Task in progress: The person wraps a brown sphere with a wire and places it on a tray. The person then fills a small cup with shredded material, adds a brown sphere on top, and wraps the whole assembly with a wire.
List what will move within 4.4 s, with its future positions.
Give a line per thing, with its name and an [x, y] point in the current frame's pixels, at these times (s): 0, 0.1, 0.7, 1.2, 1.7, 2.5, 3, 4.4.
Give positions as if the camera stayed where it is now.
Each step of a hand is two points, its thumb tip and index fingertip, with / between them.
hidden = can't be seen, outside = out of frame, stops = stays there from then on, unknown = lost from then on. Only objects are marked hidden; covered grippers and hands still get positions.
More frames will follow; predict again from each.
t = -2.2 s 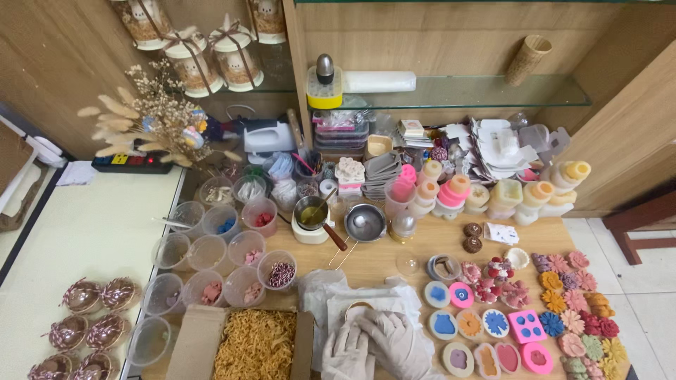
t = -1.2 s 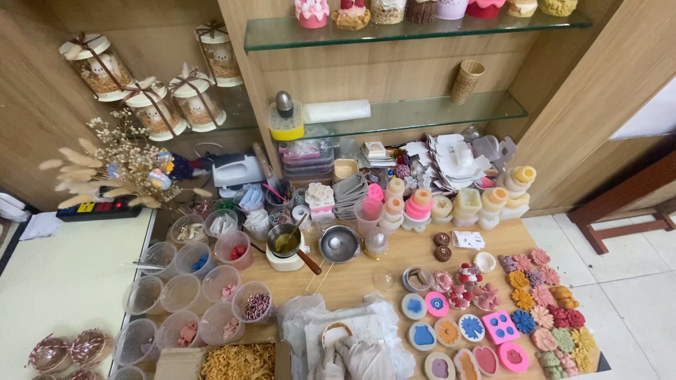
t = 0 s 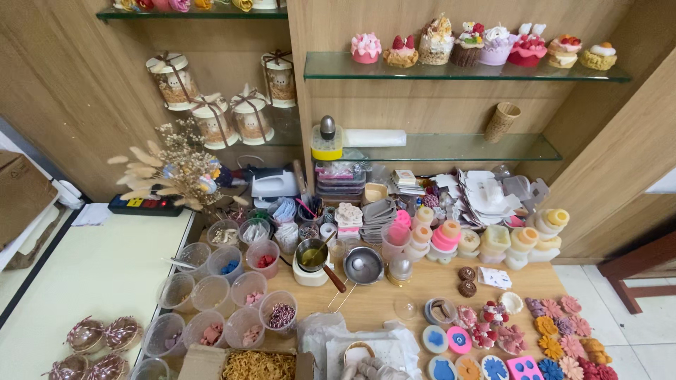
clump of shredded paper: hidden hidden hidden outside outside [373, 342] [366, 345] hidden
right hand: [375, 379]/[373, 366] [377, 378]/[374, 363] outside/[310, 371] outside outside/[275, 368] [371, 347]/[370, 328] [368, 344]/[366, 326] [369, 350]/[365, 333]

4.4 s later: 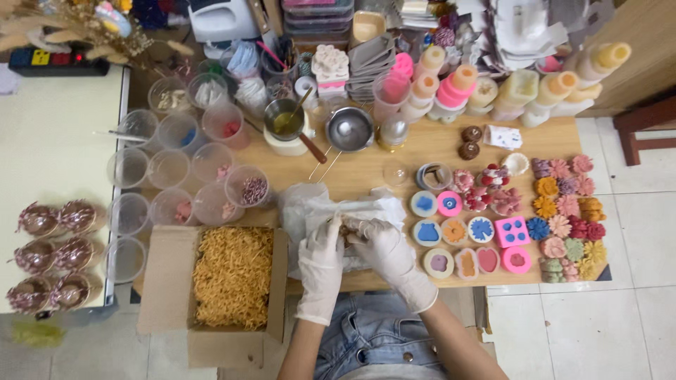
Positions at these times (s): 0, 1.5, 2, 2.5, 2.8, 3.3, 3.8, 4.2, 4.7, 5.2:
small round kraft cup: [348, 231] [340, 228] stops
brown sphere candle: [468, 150] [372, 196] [330, 229] [326, 234] [329, 233] [334, 228] stops
round kraft paper tag: hidden hidden hidden hidden hidden hidden hidden [438, 170] [379, 251] [387, 244]
left hand: [337, 240]/[336, 219] [346, 260]/[344, 253] [328, 277]/[325, 268] [333, 265]/[325, 248] [333, 260]/[326, 240] [333, 259]/[326, 240] [335, 262]/[329, 242] [334, 259]/[326, 240] [372, 260]/[365, 239] [342, 252]/[331, 231]
right hand: [354, 241]/[350, 224] [378, 217]/[376, 182] [345, 247]/[330, 215] [345, 252]/[328, 217] [343, 251]/[334, 221] [432, 182]/[436, 173] [439, 176]/[445, 174] [446, 171]/[448, 165] [394, 255]/[392, 247] [391, 246]/[387, 241]

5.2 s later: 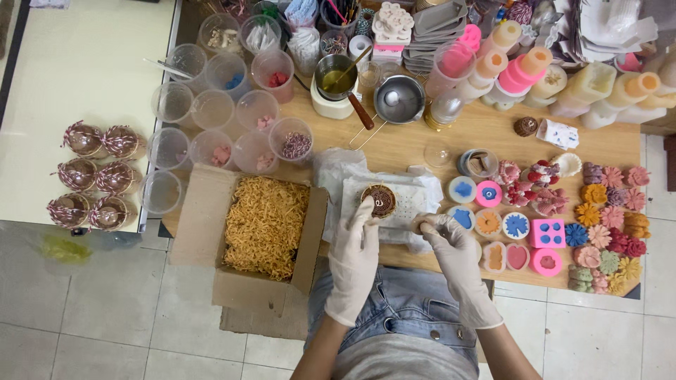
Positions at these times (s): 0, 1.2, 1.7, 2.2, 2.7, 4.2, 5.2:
round kraft paper tag: [419, 226] [391, 207] [387, 201] [384, 193] [381, 192] [379, 191] [380, 210]
left hand: [376, 225]/[369, 203] [381, 211]/[378, 207] [376, 202]/[371, 191] [374, 201]/[373, 196] [373, 200]/[371, 195] [373, 201]/[372, 191] [370, 199]/[366, 184]
right hand: [424, 229]/[419, 222] [398, 212]/[394, 202] [395, 203]/[392, 192] [391, 190]/[384, 181] [385, 190]/[379, 180] [381, 191]/[380, 178] [379, 208]/[382, 201]

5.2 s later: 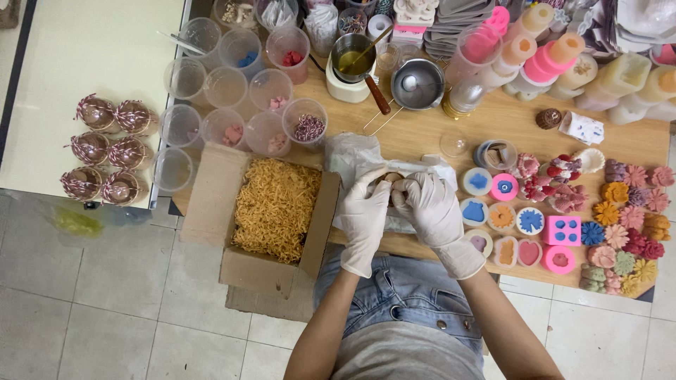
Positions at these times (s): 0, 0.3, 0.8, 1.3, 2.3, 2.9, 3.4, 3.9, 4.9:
round kraft paper tag: [397, 194] [399, 194] [390, 189] [393, 188] [401, 181] [400, 186] [403, 178] [397, 180] [399, 183]
left hand: [388, 183]/[383, 168] [388, 185]/[385, 167] [388, 188]/[384, 170] [389, 189]/[388, 175] [401, 194]/[393, 184] [392, 187]/[386, 180] [395, 189]/[391, 179] [391, 186]/[388, 180] [390, 186]/[392, 171]
right hand: [396, 193]/[400, 186] [396, 194]/[403, 187] [404, 194]/[413, 185] [399, 197]/[403, 189] [405, 188]/[409, 186] [410, 189]/[408, 179] [401, 177]/[395, 163] [400, 176]/[395, 164] [403, 194]/[402, 187]

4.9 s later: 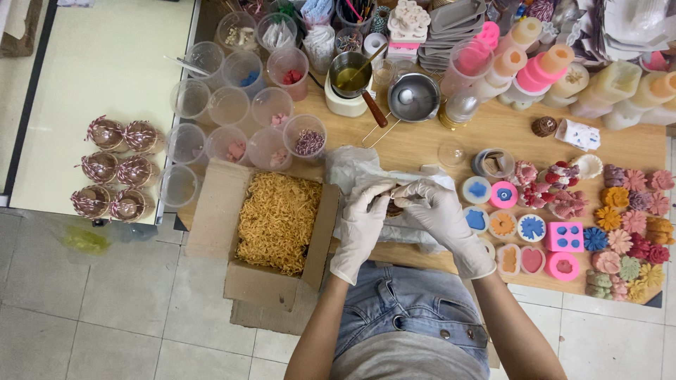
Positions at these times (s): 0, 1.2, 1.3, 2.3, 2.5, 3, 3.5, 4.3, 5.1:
brown sphere candle: [393, 206] [386, 200] [386, 201] [378, 202] [378, 202] [385, 202] stops
round kraft paper tag: [396, 193] [398, 200] [392, 200] [385, 203] [384, 202] [390, 199] [396, 196] stops
left hand: [387, 196]/[389, 182] [398, 210]/[386, 182] [397, 211]/[388, 184] [390, 209]/[379, 183] [390, 210]/[379, 181] [391, 205]/[389, 193] [396, 204]/[390, 194] [403, 204]/[391, 193] [394, 199]/[392, 189]
right hand: [400, 205]/[399, 197] [402, 206]/[399, 186] [395, 207]/[400, 191] [394, 211]/[383, 193] [395, 209]/[385, 195] [398, 205]/[399, 193] [404, 199]/[407, 193] [401, 196]/[408, 190] [406, 200]/[410, 186]

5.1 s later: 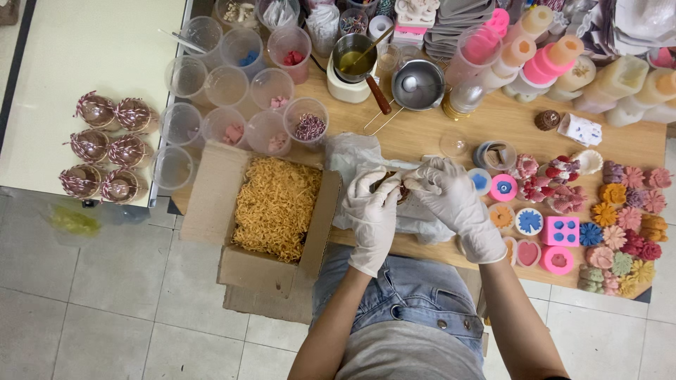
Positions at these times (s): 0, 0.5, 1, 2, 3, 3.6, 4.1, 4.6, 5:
round kraft paper tag: [405, 184] [406, 183] [398, 184] hidden hidden hidden hidden hidden [388, 189]
left hand: [399, 189]/[397, 178] [398, 190]/[396, 178] [399, 190]/[394, 181] [397, 189]/[391, 185] [398, 193]/[395, 184] [399, 191]/[394, 183] [399, 191]/[396, 183] [401, 193]/[395, 188] [404, 206]/[379, 170]
right hand: [411, 191]/[415, 176] [410, 192]/[412, 174] [401, 190]/[404, 185] [404, 197]/[401, 186] [400, 190]/[402, 178] [404, 185]/[406, 173] [404, 186]/[408, 175] [456, 143]/[466, 126] [459, 146]/[457, 130]

